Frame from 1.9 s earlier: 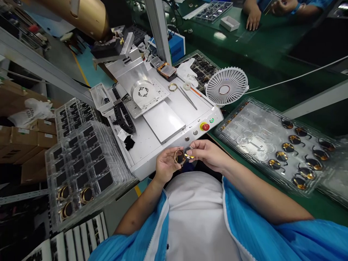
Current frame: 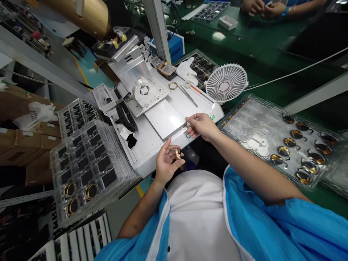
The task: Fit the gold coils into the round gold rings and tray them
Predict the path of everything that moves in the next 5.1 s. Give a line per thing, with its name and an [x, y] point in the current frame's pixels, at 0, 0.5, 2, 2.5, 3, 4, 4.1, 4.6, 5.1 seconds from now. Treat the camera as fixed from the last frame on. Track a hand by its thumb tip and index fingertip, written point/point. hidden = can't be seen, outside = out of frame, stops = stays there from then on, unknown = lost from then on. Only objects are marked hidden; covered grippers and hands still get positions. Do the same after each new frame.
round gold ring: [110, 41] [110, 41] [110, 41] [110, 41] [110, 41] [190, 61] [209, 94] [209, 139] [194, 151]
round gold ring: [91, 191] [91, 191] [91, 191] [91, 191] [87, 180] [117, 46] [118, 40] stops
left hand: [184, 161]/[171, 139] [188, 160]/[170, 139] [170, 172]/[167, 162] [101, 207]/[97, 192] [90, 192]/[88, 194] [142, 70]/[139, 69] [153, 89]/[139, 64] [143, 154]/[138, 127] [192, 158]/[188, 145]
right hand: [181, 116]/[189, 120] [178, 155]/[186, 155] unknown

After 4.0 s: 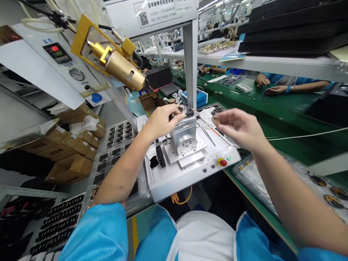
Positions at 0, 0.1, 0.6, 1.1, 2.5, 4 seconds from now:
round gold ring: [216, 120] [228, 139] [226, 178] [212, 184] [214, 196] [206, 197]
black disc with gold coil: [316, 178] [316, 178] [316, 178] [316, 178] [216, 175] [203, 172]
left hand: [185, 118]/[181, 116] [188, 129]/[182, 113] [174, 171]/[176, 151] [208, 191]/[206, 178] [215, 213]/[214, 179] [209, 211]/[202, 175]
right hand: [215, 127]/[216, 120] [226, 143]/[226, 136] [224, 178]/[225, 158] [209, 200]/[209, 175] [215, 177]/[212, 167] [199, 174]/[199, 169]

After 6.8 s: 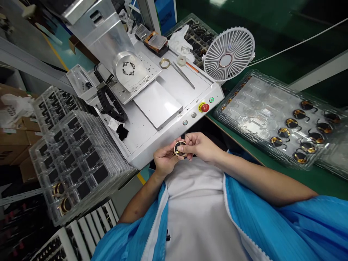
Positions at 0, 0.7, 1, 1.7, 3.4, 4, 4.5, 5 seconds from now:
round gold ring: hidden outside outside outside outside [108, 22] outside [211, 103]
round gold ring: [59, 189] [59, 189] [59, 189] [59, 189] [48, 190] [38, 179] outside outside
left hand: [184, 158]/[176, 143] [180, 154]/[168, 134] [182, 152]/[163, 130] [186, 152]/[170, 132] [61, 188]/[63, 184] [78, 171]/[66, 166] [56, 55]/[52, 42] [126, 46]/[107, 32]
right hand: [174, 151]/[187, 148] [176, 100]/[185, 104] [171, 127]/[184, 128] [176, 145]/[183, 143] [213, 130]/[209, 125] [106, 35]/[89, 20] outside [214, 100]/[213, 88]

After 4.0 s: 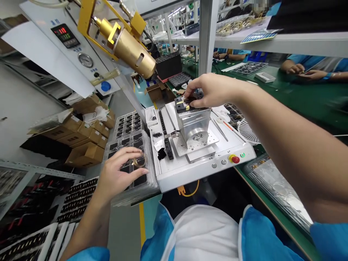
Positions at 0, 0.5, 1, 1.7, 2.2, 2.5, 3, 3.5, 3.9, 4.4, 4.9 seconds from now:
round gold ring: [190, 99] [212, 99] [245, 156] [240, 173] [220, 182] [216, 181] [214, 188] [224, 192] [210, 194] [201, 186] [211, 191]
round gold ring: [139, 160] [173, 106] [192, 100] [191, 92] stops
black disc with gold coil: outside outside outside outside outside outside outside [256, 176] [219, 175] [205, 166] [213, 164]
left hand: [145, 166]/[142, 159] [175, 114]/[174, 109] [201, 115]/[192, 106] [194, 184]/[200, 167] [219, 185]/[218, 173] [218, 184]/[215, 174] [215, 190]/[213, 180] [223, 202]/[224, 180] [208, 206]/[213, 174] [200, 193]/[201, 167] [216, 203]/[214, 171]
right hand: [191, 107]/[186, 101] [212, 105]/[218, 96] [248, 155]/[247, 146] [239, 174]/[240, 155] [215, 194]/[221, 170] [268, 183]/[269, 174] outside [260, 175]/[250, 167] [220, 175]/[216, 176] [212, 147]/[216, 147] [210, 168]/[209, 167]

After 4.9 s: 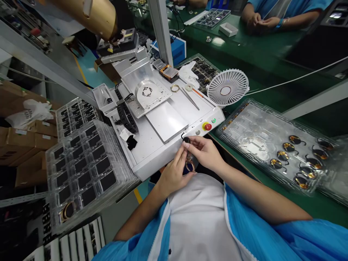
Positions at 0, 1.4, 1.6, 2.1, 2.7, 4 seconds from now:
round gold ring: [189, 167] [183, 160] [183, 163] [184, 164] [185, 164] [178, 157]
black disc with gold coil: [186, 141] [186, 161] [186, 163] [187, 164] [187, 164] [178, 158]
left hand: [195, 174]/[189, 147] [186, 171]/[178, 153] [187, 175]/[178, 155] [188, 176]/[179, 156] [189, 174]/[179, 156] [186, 164]/[170, 143]
right hand: [183, 146]/[184, 144] [183, 164]/[191, 159] [183, 166]/[191, 158] [183, 166]/[191, 157] [178, 168]/[189, 163] [175, 160]/[185, 159]

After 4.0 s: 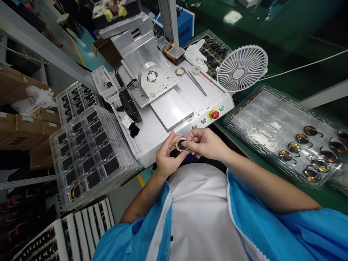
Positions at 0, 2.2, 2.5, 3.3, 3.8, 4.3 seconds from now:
round gold ring: [111, 4] [111, 4] [111, 4] outside [232, 110] [221, 116]
round gold ring: [75, 191] [77, 194] [74, 195] [122, 34] [131, 25] [138, 33]
left hand: [189, 152]/[173, 130] [85, 200]/[89, 198] [75, 201]/[76, 206] [123, 22]/[121, 43] [136, 20]/[132, 44] [142, 13]/[145, 38]

